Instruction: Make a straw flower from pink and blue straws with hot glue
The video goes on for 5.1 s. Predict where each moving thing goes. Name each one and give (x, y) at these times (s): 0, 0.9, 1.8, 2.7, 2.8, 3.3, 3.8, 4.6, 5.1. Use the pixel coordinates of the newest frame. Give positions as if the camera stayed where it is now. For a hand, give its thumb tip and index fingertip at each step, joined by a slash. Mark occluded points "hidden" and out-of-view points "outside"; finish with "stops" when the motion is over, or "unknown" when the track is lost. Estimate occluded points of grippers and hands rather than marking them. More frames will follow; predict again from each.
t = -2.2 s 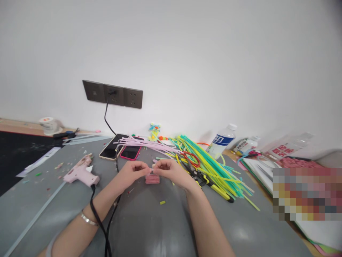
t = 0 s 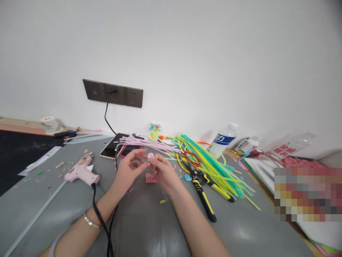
small pink coiled disc: (151, 156) (151, 160) (152, 161) (153, 167) (152, 166) (163, 162) (162, 150) (152, 157) (153, 159)
pink pipe-cleaner roll: (152, 178) (152, 178) (152, 178) (152, 178) (152, 178) (153, 176) (149, 160) stops
left hand: (148, 163)/(147, 153) (148, 162)/(147, 165) (150, 163)/(148, 167) (153, 166)/(149, 171) (151, 164)/(148, 168) (152, 181)/(156, 175) (150, 162)/(149, 158) (146, 162)/(140, 159) (145, 162)/(141, 160)
right hand: (150, 158)/(156, 166) (151, 160)/(153, 164) (151, 158)/(154, 166) (152, 166)/(155, 170) (152, 165)/(154, 169) (164, 158)/(167, 162) (164, 152)/(165, 152) (155, 159)/(158, 152) (151, 161)/(151, 156)

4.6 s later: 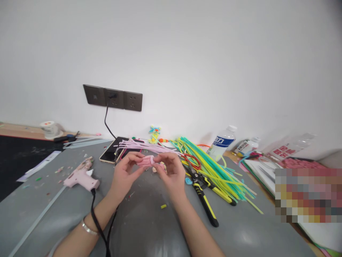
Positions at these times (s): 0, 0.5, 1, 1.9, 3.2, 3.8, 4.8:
small pink coiled disc: (152, 161) (153, 163) (153, 163) hidden (154, 182) stops
pink pipe-cleaner roll: (146, 161) (147, 163) (147, 163) (144, 162) (146, 172) stops
left hand: (146, 166)/(140, 163) (145, 166)/(141, 164) (142, 166)/(143, 166) (145, 162)/(145, 159) (146, 178)/(152, 169) stops
right hand: (155, 163)/(158, 156) (152, 165)/(151, 160) (152, 167)/(153, 160) (149, 186)/(152, 185) (200, 160)/(200, 154) (200, 162)/(204, 152) (185, 165)/(188, 157)

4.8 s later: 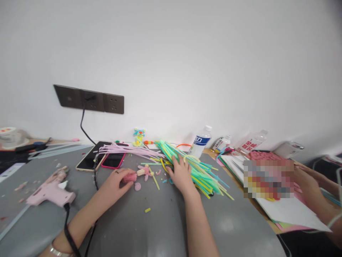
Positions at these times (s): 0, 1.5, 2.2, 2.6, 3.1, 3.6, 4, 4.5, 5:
blue pipe cleaner: hidden (205, 162) (197, 160) (197, 159) (183, 158) (175, 171) (185, 169) (163, 182) (150, 196)
pale yellow pipe cleaner: hidden hidden hidden hidden hidden hidden hidden (148, 158) (145, 165)
cream pipe cleaner: hidden hidden hidden hidden hidden (134, 162) (134, 157) (127, 157) (127, 157)
left hand: (131, 181)/(135, 173) (131, 181)/(135, 173) (131, 180)/(135, 173) (132, 181)/(135, 173) (130, 173)/(131, 162) (114, 157)/(115, 160) (111, 159)/(114, 156) (129, 167)/(134, 160) (138, 177)/(141, 173)
right hand: (169, 166)/(172, 158) (185, 159)/(181, 157) (186, 161)/(186, 151) (191, 155)/(190, 151) (167, 159)/(163, 157) (172, 158)/(168, 149) (185, 153)/(183, 148) (150, 169)/(141, 168) (140, 193)/(136, 204)

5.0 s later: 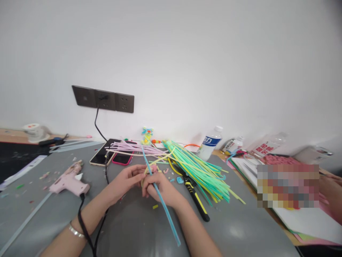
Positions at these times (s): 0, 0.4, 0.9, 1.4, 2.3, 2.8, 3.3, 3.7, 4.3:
blue pipe cleaner: (159, 193) (148, 190) (128, 177) stops
pale yellow pipe cleaner: (154, 163) (152, 161) (144, 157) (145, 160) (147, 160) (146, 161) (146, 164) stops
cream pipe cleaner: (136, 154) (136, 154) hidden hidden (163, 148) (154, 148) (143, 155) (140, 154) (140, 154)
left hand: (147, 173)/(149, 170) (141, 164)/(141, 174) (129, 155)/(130, 162) (130, 156)/(131, 163) stops
right hand: (148, 189)/(145, 199) (143, 193)/(132, 199) (180, 163)/(185, 153) (181, 167)/(179, 164) (200, 140)/(197, 141) (189, 139)/(188, 139) (163, 150)/(164, 150) (170, 147)/(167, 143) (185, 163)/(184, 155)

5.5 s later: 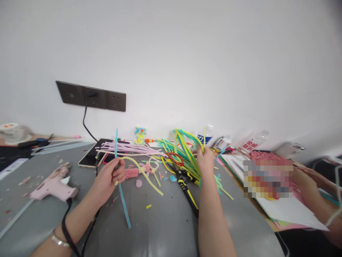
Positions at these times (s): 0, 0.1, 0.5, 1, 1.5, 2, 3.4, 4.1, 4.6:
right hand: (198, 146)/(194, 148) (198, 146)/(193, 149) (187, 157)/(189, 155) (189, 149)/(189, 152) (185, 157)/(185, 156) (185, 154)/(184, 154) (186, 153)/(187, 151) (188, 147)/(189, 153) (183, 151)/(185, 153)

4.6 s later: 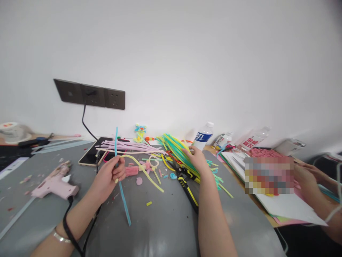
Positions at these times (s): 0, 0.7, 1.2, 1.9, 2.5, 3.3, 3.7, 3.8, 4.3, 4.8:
bundle of green and yellow pipe cleaners: (188, 157) (189, 163) stops
blue pipe cleaner: (119, 178) (119, 179) (120, 179) (120, 179) (120, 181) (118, 195) (105, 193) (106, 195) (127, 194) (186, 157)
pale yellow pipe cleaner: (139, 163) (139, 164) (139, 163) (139, 164) (143, 160) (140, 177) (137, 172) (141, 168) (156, 169) (175, 164)
blue pipe cleaner: hidden hidden hidden hidden (205, 132) (131, 163) (142, 173) (142, 169) (163, 199) (130, 166)
straight yellow pipe cleaner: hidden (177, 166) (177, 166) (183, 168) (186, 170) (166, 172) stops
left hand: (123, 155)/(123, 164) (123, 155)/(124, 164) (123, 155)/(124, 164) (124, 154)/(124, 164) (125, 157)/(127, 156) (129, 160)/(133, 164) (113, 152)/(110, 164) (116, 154)/(113, 166) (132, 167)/(131, 185) (121, 155)/(120, 167)
right hand: (183, 149)/(186, 151) (179, 153)/(180, 159) (178, 156)/(177, 154) (185, 156)/(184, 156) (201, 143)/(200, 142) (142, 164)/(137, 164) (157, 151)/(155, 149) (151, 155)/(149, 152) (139, 164)/(134, 167) (199, 133)/(194, 140)

